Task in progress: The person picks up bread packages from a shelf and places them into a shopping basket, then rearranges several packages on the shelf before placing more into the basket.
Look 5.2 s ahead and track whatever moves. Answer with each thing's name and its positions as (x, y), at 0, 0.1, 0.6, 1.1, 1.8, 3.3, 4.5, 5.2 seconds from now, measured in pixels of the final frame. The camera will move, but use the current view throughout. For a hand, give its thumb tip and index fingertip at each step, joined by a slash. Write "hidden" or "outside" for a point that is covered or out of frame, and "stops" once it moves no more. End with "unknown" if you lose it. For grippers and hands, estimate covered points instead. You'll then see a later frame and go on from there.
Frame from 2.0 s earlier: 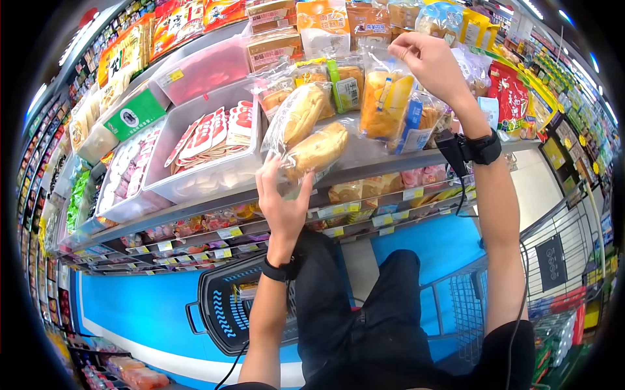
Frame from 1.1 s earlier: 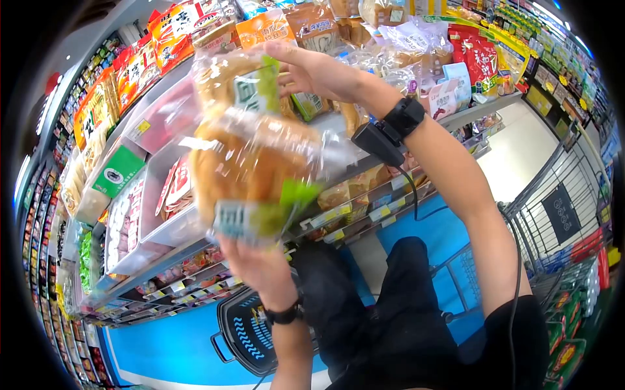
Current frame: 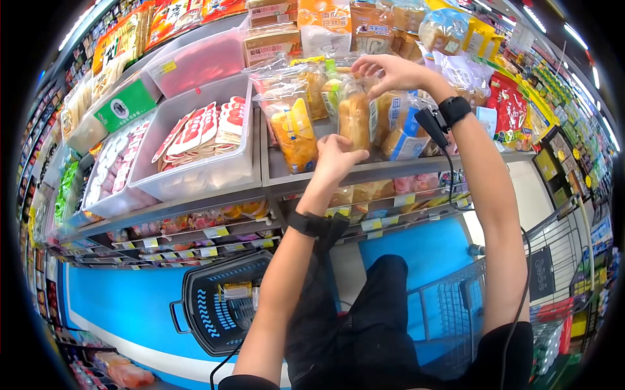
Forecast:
green-label bread package: (337, 70) (337, 70) (337, 70) (340, 72) (349, 31) (354, 43) (360, 37) (350, 40)
left hand: (363, 151)/(335, 136) (362, 142)/(330, 123) (365, 116)/(341, 93) (360, 117)/(335, 94) (366, 120)/(335, 92) (365, 111)/(323, 90) (367, 113)/(321, 94) (373, 121)/(328, 94)
right hand: (371, 95)/(353, 68) (366, 98)/(349, 72) (350, 49)/(349, 43) (348, 64)/(341, 54) outside (369, 34)/(360, 16) (372, 15)/(353, 9) (360, 25)/(344, 21)

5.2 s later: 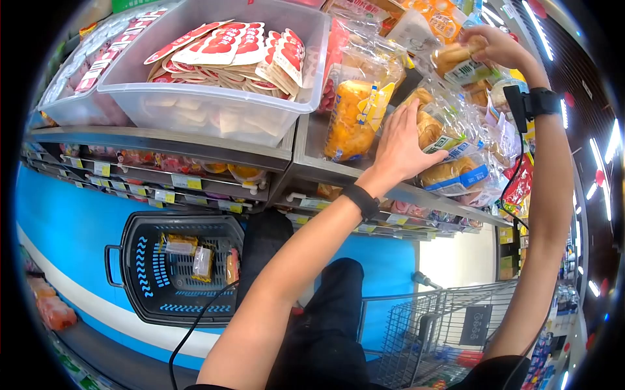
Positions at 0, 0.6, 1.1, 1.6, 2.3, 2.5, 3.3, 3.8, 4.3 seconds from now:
pair of green-label bread packages: (433, 129) (431, 127) (432, 128) (435, 131) (431, 128) (433, 128) (440, 128) (448, 140) (451, 145)
green-label bread package: (462, 61) (469, 59) (479, 74) (454, 77) (410, 84) (409, 85) (413, 80) stops
left hand: (442, 151)/(413, 95) (442, 150)/(415, 101) (443, 152)/(418, 104) (443, 152)/(418, 106) (440, 147)/(416, 106) (440, 147)/(415, 106) (439, 143)/(414, 101) (438, 143)/(421, 106) (436, 146)/(416, 114)
right hand: (476, 54)/(463, 38) (486, 49)/(482, 39) (498, 62)/(488, 54) (466, 62)/(456, 53) (431, 69)/(431, 61) (435, 67)/(431, 48) (443, 59)/(451, 50) (511, 89)/(511, 81) (464, 187)/(485, 183)

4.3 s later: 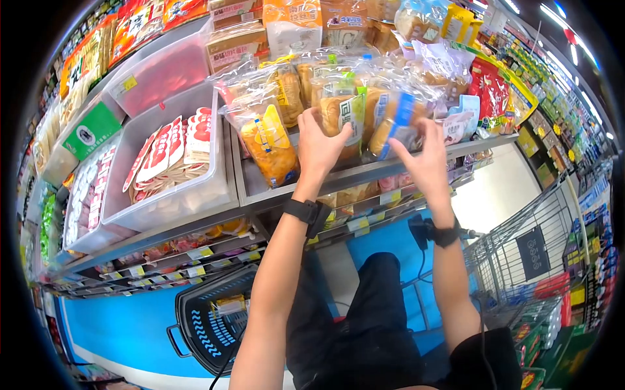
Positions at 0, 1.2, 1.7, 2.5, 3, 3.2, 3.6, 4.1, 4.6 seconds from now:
pair of green-label bread packages: (342, 117) (349, 109) (366, 123) stops
yellow-label bread package: (269, 144) (269, 144) (271, 142) (309, 134) (335, 130) (297, 121) (301, 131) (296, 139) (261, 138)
left hand: (349, 121)/(318, 107) (335, 112)/(316, 101) (277, 148)/(245, 131) (326, 159)/(288, 123) (352, 147)/(317, 120) (318, 142)/(274, 118) (313, 146)/(286, 120) (309, 153)/(279, 129) (265, 150)/(228, 134)
right hand: (395, 139)/(418, 121) (345, 153)/(358, 126) (338, 198)/(342, 184) (312, 205)/(312, 188) (328, 216)/(327, 202) (343, 208)/(344, 197) (340, 193)/(342, 179) (341, 197)/(342, 187) (340, 198)/(340, 194)

